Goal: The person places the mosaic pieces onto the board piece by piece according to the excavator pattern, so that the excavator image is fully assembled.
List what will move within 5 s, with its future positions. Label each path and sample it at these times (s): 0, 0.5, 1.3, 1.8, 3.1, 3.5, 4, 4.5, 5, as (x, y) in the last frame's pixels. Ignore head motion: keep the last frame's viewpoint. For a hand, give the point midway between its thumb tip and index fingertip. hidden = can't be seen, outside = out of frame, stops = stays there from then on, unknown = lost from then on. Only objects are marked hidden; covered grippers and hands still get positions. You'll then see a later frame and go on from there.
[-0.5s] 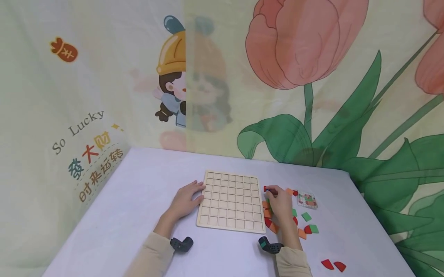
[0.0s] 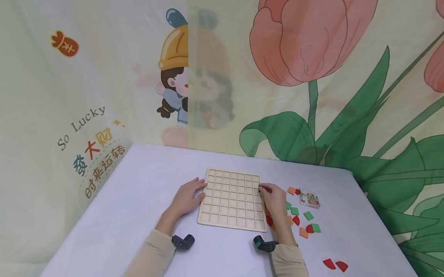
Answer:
orange square piece: hidden hidden hidden hidden hidden (278, 192) (278, 192) (279, 192) (258, 198)
right hand: (259, 186) (258, 190) (272, 191) (258, 192) (266, 192) (276, 195) (279, 192) (277, 188) (257, 195)

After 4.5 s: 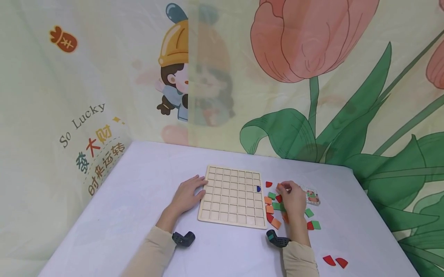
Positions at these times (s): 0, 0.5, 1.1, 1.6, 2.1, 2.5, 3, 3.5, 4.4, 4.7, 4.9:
orange square piece: (280, 190) (258, 195) stops
green square piece: (272, 196) (272, 196) (272, 196) (272, 196) (273, 196) (265, 189) (251, 188) stops
right hand: (277, 186) (258, 192) (257, 195) (278, 193) (272, 197) (266, 187) (251, 185) (250, 185) (264, 189) (283, 200) (285, 202)

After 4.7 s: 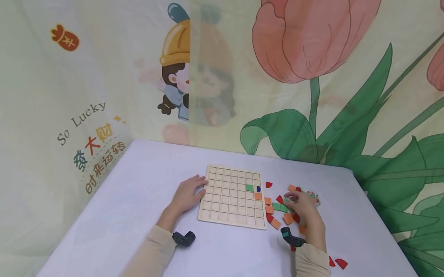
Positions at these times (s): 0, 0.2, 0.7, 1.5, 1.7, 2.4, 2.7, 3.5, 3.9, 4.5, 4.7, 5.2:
green square piece: (287, 201) (286, 201) (286, 200) (250, 195) stops
green square piece: (283, 209) (283, 209) (283, 209) (283, 209) (283, 209) (283, 209) (283, 209) (284, 206) (284, 204) (256, 188) (245, 191) (241, 193)
right hand: (283, 200) (285, 202) (286, 201) (250, 193) (249, 193) (249, 195) (250, 194) (284, 208) (285, 204) (253, 186) (245, 189) (241, 194)

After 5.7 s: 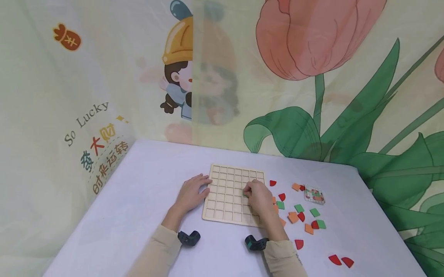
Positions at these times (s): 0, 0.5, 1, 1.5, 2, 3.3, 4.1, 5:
green square piece: (280, 205) (280, 204) (280, 203) (280, 202) (273, 191) (238, 192) stops
green square piece: (299, 208) (299, 208) (299, 208) (299, 208) (299, 208) (299, 208) hidden (292, 202)
right hand: (244, 195) (265, 197) (278, 206) (279, 205) (273, 189) (237, 192) (268, 190) (291, 204)

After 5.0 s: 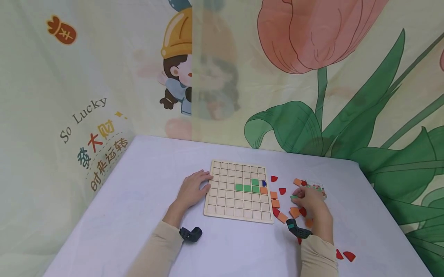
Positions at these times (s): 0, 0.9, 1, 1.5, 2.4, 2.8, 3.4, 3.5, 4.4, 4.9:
green square piece: (293, 198) (291, 196) (292, 195) (291, 195) (239, 179) stops
right hand: (293, 200) (290, 198) (290, 198) (289, 198) (239, 178) (238, 179) (238, 182) (238, 182) (280, 190) (281, 186)

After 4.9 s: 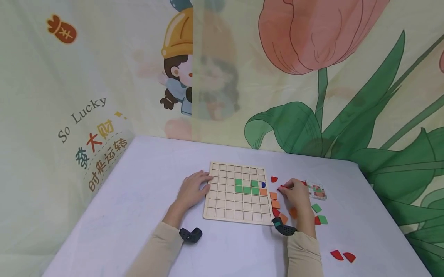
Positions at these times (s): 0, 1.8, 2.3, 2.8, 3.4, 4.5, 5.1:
red quarter-circle piece: (282, 187) (247, 184) stops
right hand: (281, 187) (246, 181) (246, 181) (271, 182) (283, 179) (276, 185) (271, 183)

